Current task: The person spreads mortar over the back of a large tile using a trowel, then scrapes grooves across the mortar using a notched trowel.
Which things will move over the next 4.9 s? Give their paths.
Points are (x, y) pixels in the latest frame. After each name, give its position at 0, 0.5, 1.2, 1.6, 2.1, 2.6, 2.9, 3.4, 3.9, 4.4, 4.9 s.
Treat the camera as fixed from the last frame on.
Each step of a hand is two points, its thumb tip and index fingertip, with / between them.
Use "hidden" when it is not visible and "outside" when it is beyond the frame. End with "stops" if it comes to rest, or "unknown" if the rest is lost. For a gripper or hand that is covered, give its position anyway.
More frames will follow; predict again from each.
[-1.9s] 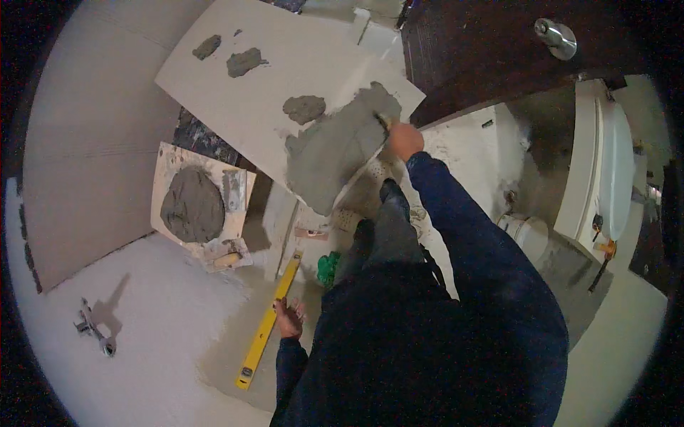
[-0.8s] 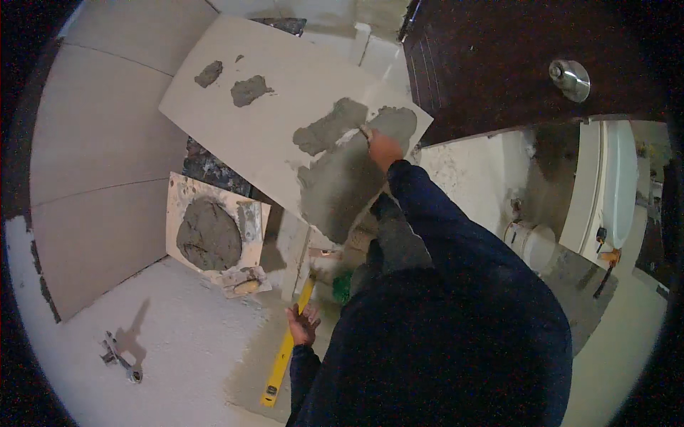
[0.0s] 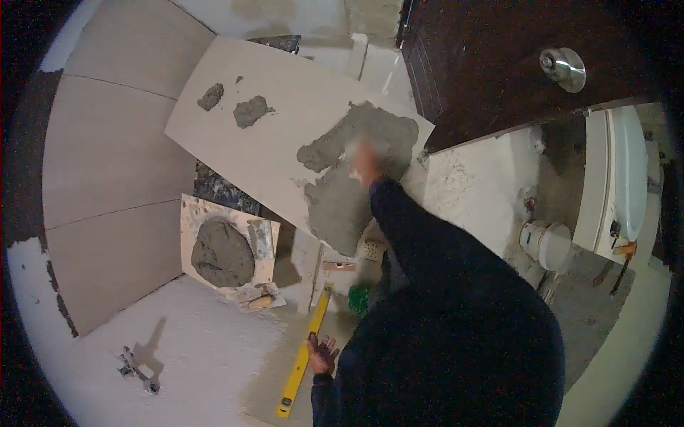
wooden-handled mortar trowel: (360, 138) (393, 146) (385, 183) (384, 180) (397, 156) (359, 129) (382, 132) (378, 179) (393, 181) (400, 190) (388, 166)
left hand: (306, 342)/(315, 334) (302, 335)/(312, 327) (281, 299)/(289, 291) (293, 296)/(302, 289) (302, 336)/(307, 331) (303, 336)/(308, 331) (298, 333)/(304, 327) (309, 320)/(311, 314) (329, 284)/(334, 280) (556, 373)/(575, 327) (516, 362)/(522, 311)
right hand: (356, 153)/(359, 149) (401, 161)/(397, 148) (378, 190)/(374, 202) (378, 201)/(376, 196) (396, 168)/(388, 168) (359, 134)/(355, 134) (390, 144)/(383, 129) (386, 195)/(385, 190) (393, 198)/(392, 198) (401, 204)/(399, 190) (402, 176)/(402, 172)

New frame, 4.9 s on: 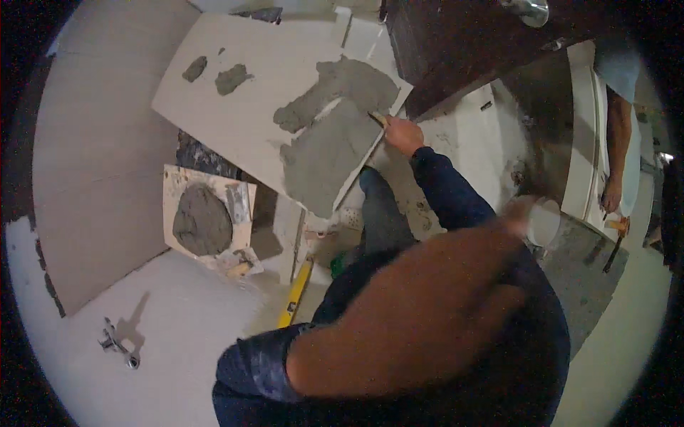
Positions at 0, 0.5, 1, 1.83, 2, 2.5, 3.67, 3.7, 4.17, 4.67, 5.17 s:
wooden-handled mortar trowel: (373, 115) (397, 114) (386, 109) (398, 133) (384, 145) (350, 112) (353, 81) (356, 82) (291, 79) (329, 126) (283, 134)
left hand: (513, 307)/(517, 236) (301, 295)/(297, 287) (297, 297)/(294, 293) (311, 313)/(305, 306) (315, 307)/(307, 295) (319, 308)/(314, 301) (337, 259)/(332, 250) (335, 256)/(330, 248) (364, 269)/(364, 267) (380, 258)/(377, 256) (396, 261)/(390, 260)
right hand: (387, 125)/(388, 122) (386, 130)/(389, 129) (379, 114)/(374, 115) (402, 147)/(401, 140) (398, 163)/(396, 154) (361, 125)/(359, 119) (360, 87)/(363, 86) (368, 89)/(371, 89) (303, 90)/(308, 92) (343, 142)/(339, 139) (294, 122)/(288, 122)

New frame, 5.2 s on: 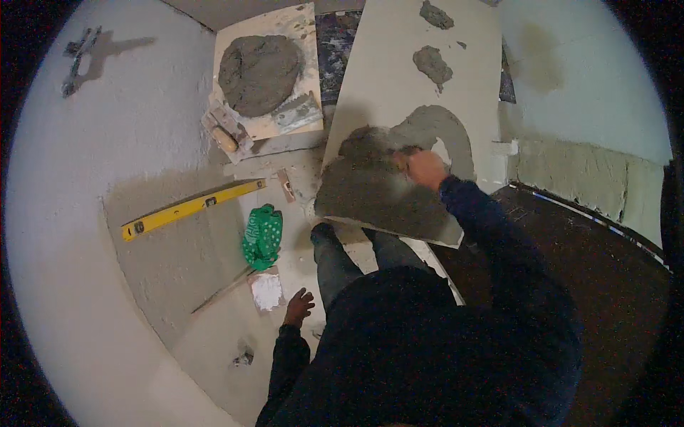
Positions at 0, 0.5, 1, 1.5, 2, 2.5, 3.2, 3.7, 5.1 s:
wooden-handled mortar trowel: (392, 158) (360, 106) (387, 178) (388, 132) (384, 165) (389, 125) (407, 138) (433, 141) (385, 197)
left hand: (310, 300)/(306, 289) (307, 315)/(305, 310) (311, 294)/(307, 287) (311, 306)/(309, 300) (311, 301)/(308, 293) (313, 304)/(310, 297) (303, 301)/(302, 291) (264, 278)/(267, 276) (250, 281)/(253, 274)
right hand: (407, 169)/(404, 159) (392, 116)/(391, 119) (388, 185)/(383, 178) (411, 160)/(411, 147) (389, 184)/(383, 168) (400, 128)/(401, 127) (414, 155)/(417, 147) (432, 163)/(437, 155) (381, 214)/(368, 214)

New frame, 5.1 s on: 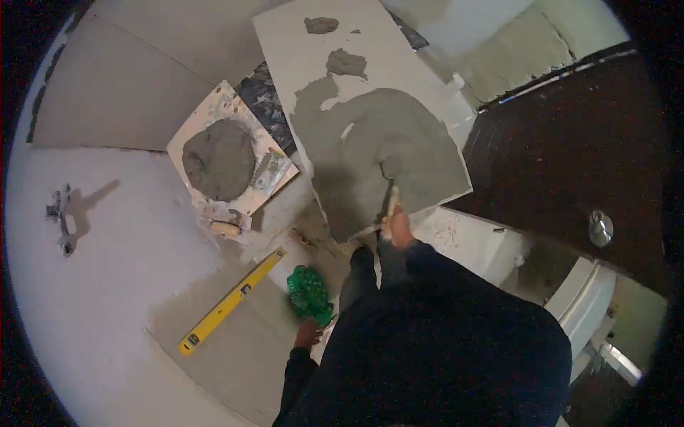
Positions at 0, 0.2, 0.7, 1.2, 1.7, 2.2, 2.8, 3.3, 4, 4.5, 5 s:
wooden-handled mortar trowel: (393, 187) (362, 154) (355, 119) (437, 111) (456, 180) (421, 89) (448, 170) (419, 139) (403, 141) (348, 149) (370, 119)
left hand: (320, 327)/(320, 320) (318, 318)/(316, 311) (324, 304)/(323, 297) (320, 292)/(317, 284) (311, 294)/(311, 288) (317, 309)/(312, 299) (315, 287)/(314, 276) (323, 312)/(321, 305) (349, 300)/(347, 294) (357, 312)/(355, 307) (354, 297)/(351, 293)
right hand: (399, 203)/(389, 210) (382, 166)/(369, 173) (368, 111)/(363, 103) (442, 123)/(445, 122) (452, 195)/(448, 196) (418, 98)/(409, 100) (462, 188)/(460, 192) (423, 155)/(415, 162) (404, 148)/(408, 144) (362, 149)/(365, 151) (377, 123)/(376, 120)

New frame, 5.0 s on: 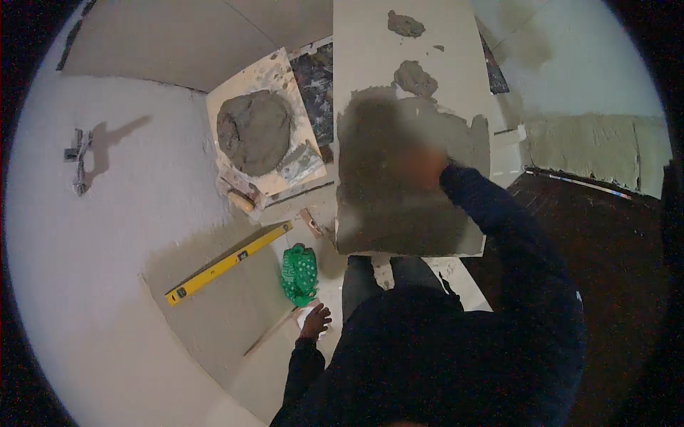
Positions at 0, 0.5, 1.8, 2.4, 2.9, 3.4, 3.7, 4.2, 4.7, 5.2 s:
wooden-handled mortar trowel: (404, 158) (411, 86) (400, 72) (373, 116) (433, 73) (443, 68) (366, 61) (374, 122) (459, 121) (463, 137)
left hand: (329, 311)/(328, 304) (327, 309)/(328, 303) (308, 298)/(313, 295) (318, 297)/(321, 287) (357, 289)/(350, 275) (363, 282)/(348, 268) (362, 281)/(342, 274) (369, 282)/(351, 271) (369, 282)/(354, 268) (352, 285)/(345, 280)
right hand: (409, 166)/(410, 161) (423, 101)/(420, 90) (404, 86)/(400, 93) (403, 128)/(399, 119) (449, 86)/(454, 82) (448, 87)/(442, 95) (380, 71)/(383, 78) (394, 137)/(388, 123) (458, 140)/(464, 134) (465, 155)/(456, 159)

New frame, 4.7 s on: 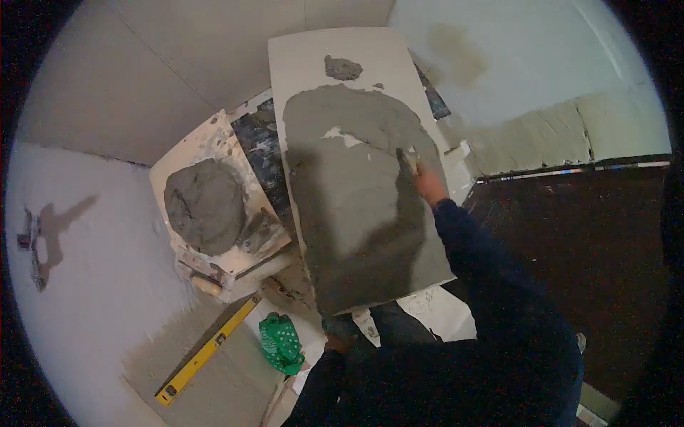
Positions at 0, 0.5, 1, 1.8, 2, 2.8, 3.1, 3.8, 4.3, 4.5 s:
wooden-handled mortar trowel: (409, 157) (415, 171) (354, 160) (432, 243) (430, 255) (326, 108) (297, 103) (341, 137) (370, 80) (386, 82)
left hand: (358, 337)/(337, 327) (342, 345)/(332, 341) (335, 352)/(324, 345) (333, 373)/(325, 358) (322, 372)/(317, 365) (328, 382)/(325, 379) (319, 377)/(317, 375) (325, 376)/(322, 375) (320, 368)/(318, 369) (308, 364)/(312, 363)
right hand: (412, 175)/(416, 168) (421, 188)/(413, 195) (358, 174)/(356, 170) (431, 263)/(435, 258) (432, 271)/(427, 270) (315, 122)/(319, 118) (299, 112)/(298, 116) (358, 145)/(347, 137) (379, 91)/(385, 87) (391, 93)/(394, 94)

